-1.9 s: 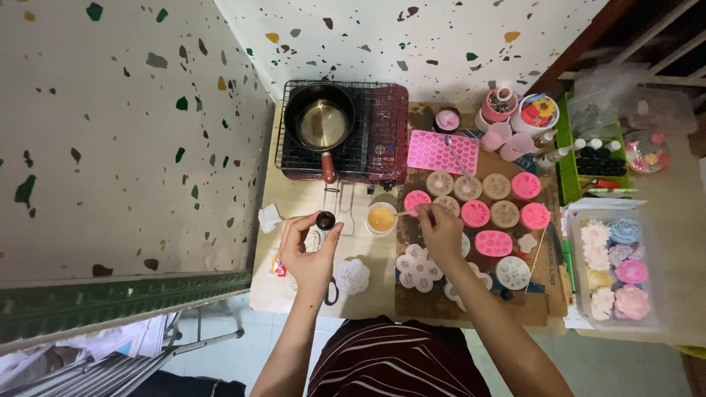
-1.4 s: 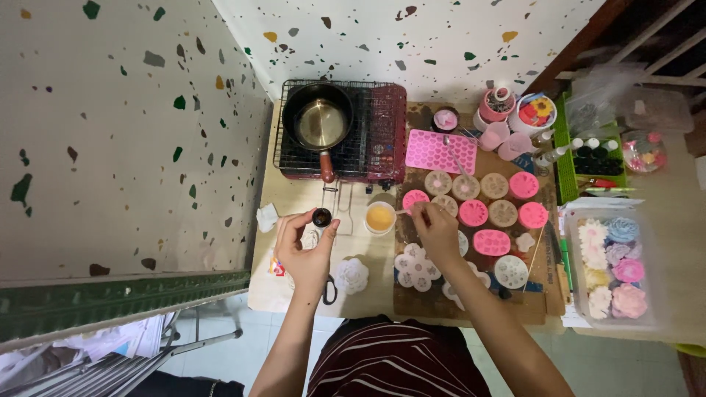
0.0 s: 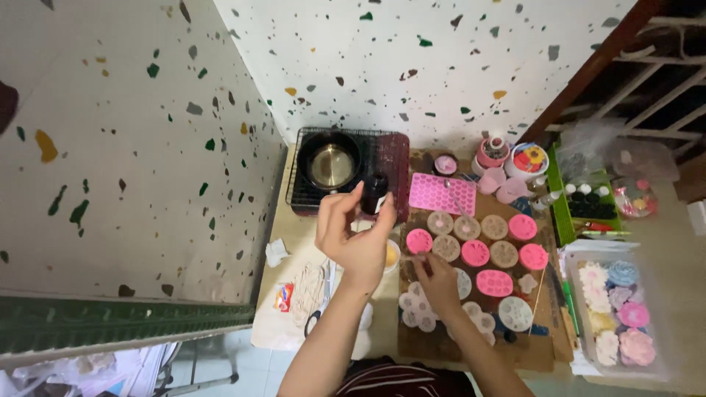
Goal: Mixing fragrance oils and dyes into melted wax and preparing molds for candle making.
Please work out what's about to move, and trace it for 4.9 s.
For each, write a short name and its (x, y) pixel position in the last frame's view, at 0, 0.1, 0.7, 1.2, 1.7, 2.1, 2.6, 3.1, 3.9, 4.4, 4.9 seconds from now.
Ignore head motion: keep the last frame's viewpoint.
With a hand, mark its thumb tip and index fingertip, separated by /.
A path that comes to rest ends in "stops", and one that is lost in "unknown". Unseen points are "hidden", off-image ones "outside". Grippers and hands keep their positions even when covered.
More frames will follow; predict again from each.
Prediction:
small dark glass bottle: (374, 194) (381, 182) (447, 116) (503, 60) (483, 91) (425, 139) (353, 228) (334, 254) (339, 255) (411, 247) (431, 245)
clear plastic pipette: (410, 258) (411, 257) hidden hidden hidden (417, 260) (410, 265) (409, 267) (413, 263) (448, 253) (614, 196)
left hand: (387, 198)/(363, 186) (395, 188)/(369, 177) (461, 124)/(428, 126) (503, 76)/(473, 68) (479, 103)/(460, 101) (438, 151)/(410, 133) (363, 234)/(346, 219) (344, 261)/(328, 247) (346, 262)/(334, 247) (424, 255)/(410, 234) (691, 273)/(669, 267)
right hand: (417, 260)/(421, 255) (417, 262)/(421, 257) (419, 263)/(424, 257) (419, 261)/(424, 254) (418, 261)/(422, 254) (420, 264)/(425, 258) (421, 270)/(425, 266) (421, 275)/(425, 270) (422, 271)/(423, 269) (457, 260)/(452, 264) (615, 215)/(616, 215)

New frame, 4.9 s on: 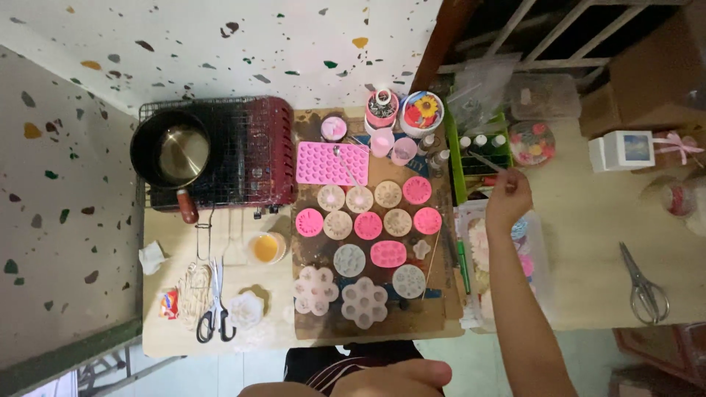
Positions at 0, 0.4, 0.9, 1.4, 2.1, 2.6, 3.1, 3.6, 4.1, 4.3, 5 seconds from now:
small dark glass bottle: (254, 281) (263, 288) (274, 297) (253, 304) (358, 279) (373, 278) (363, 240) (394, 206) (421, 176) (431, 165) (431, 165)
small black bottle cap: hidden hidden hidden hidden (395, 289) (381, 288) (374, 243) hidden hidden hidden hidden
small metal spoon: (346, 168) (346, 168) (346, 168) (346, 168) (346, 168) (346, 168) (346, 168) (346, 168) (346, 165) (349, 163) (250, 256)
left hand: outside/(433, 385) (453, 370)/(448, 351) (302, 289)/(273, 278) (274, 295)/(248, 288) (338, 309)/(332, 284) (352, 310)/(351, 287) (349, 256)/(347, 235) (320, 289)/(311, 275) (284, 298)/(277, 288) (276, 312)/(271, 302) (255, 286)/(231, 258)
right hand: (504, 172)/(506, 172) (484, 167)/(492, 156) (454, 183)/(458, 191) (423, 270)/(428, 269) (385, 308)/(389, 286) (377, 274)/(380, 262) (367, 249)/(366, 234) (416, 166)/(420, 156) (358, 184)/(363, 183) (355, 184)/(362, 181) (261, 256)/(256, 249)

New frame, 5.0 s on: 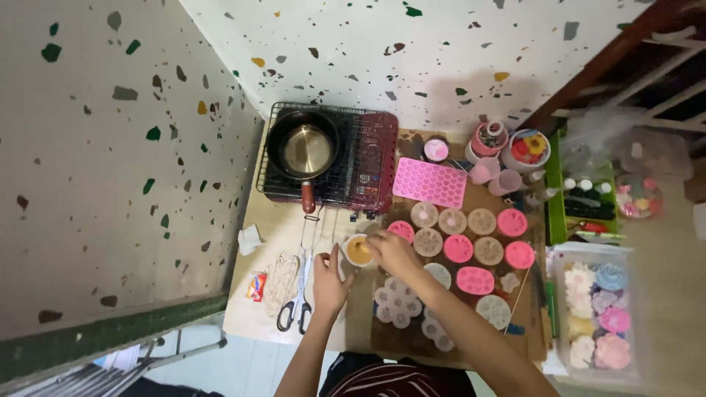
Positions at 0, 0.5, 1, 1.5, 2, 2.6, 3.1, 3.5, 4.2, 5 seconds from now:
right hand: (372, 248)/(367, 241) (360, 261)/(361, 256) (352, 262)/(357, 261) (358, 258)/(361, 251) (351, 258)/(354, 257) (352, 256)/(357, 254) (349, 262)/(354, 256) (348, 258)/(350, 253) (355, 260)/(359, 257) (351, 262)/(352, 251)

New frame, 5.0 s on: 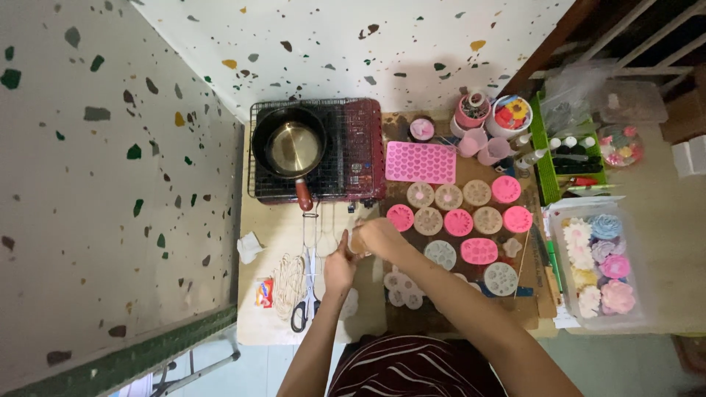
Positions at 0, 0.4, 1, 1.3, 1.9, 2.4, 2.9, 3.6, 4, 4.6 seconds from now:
left hand: (361, 258)/(345, 230) (360, 261)/(345, 234) (364, 261)/(345, 235) (365, 260)/(344, 235) (364, 262)/(344, 236) (354, 257)/(338, 242) (355, 257)/(341, 240) (354, 256)/(335, 243) (355, 258)/(337, 237) (356, 259)/(339, 238)

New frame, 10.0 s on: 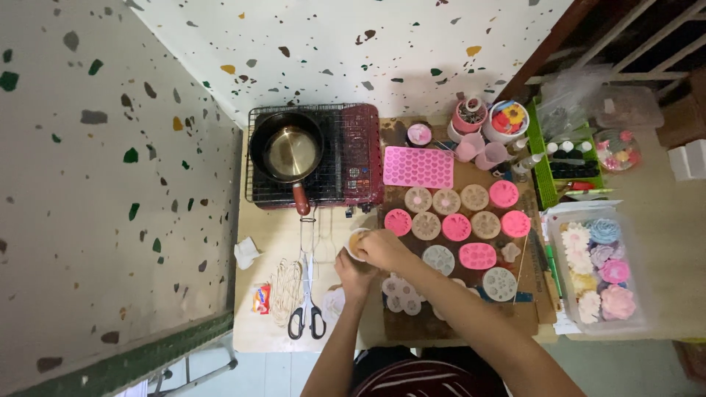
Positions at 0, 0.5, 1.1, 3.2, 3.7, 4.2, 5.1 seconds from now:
small metal spoon: (359, 241) (365, 243) (378, 228) hidden (555, 321) (419, 260) (401, 261)
white cup of yellow wax: (360, 245) (362, 246) (376, 234) outside (524, 334) (411, 257) (396, 254)
left hand: (379, 266)/(344, 246) (377, 250)/(354, 239) (396, 248)/(370, 226) outside/(591, 369) (512, 349)/(479, 267) (432, 284)/(398, 240) (425, 276)/(381, 243)
right hand: (360, 251)/(361, 247) (368, 248)/(365, 243) (384, 232)/(378, 225) unknown

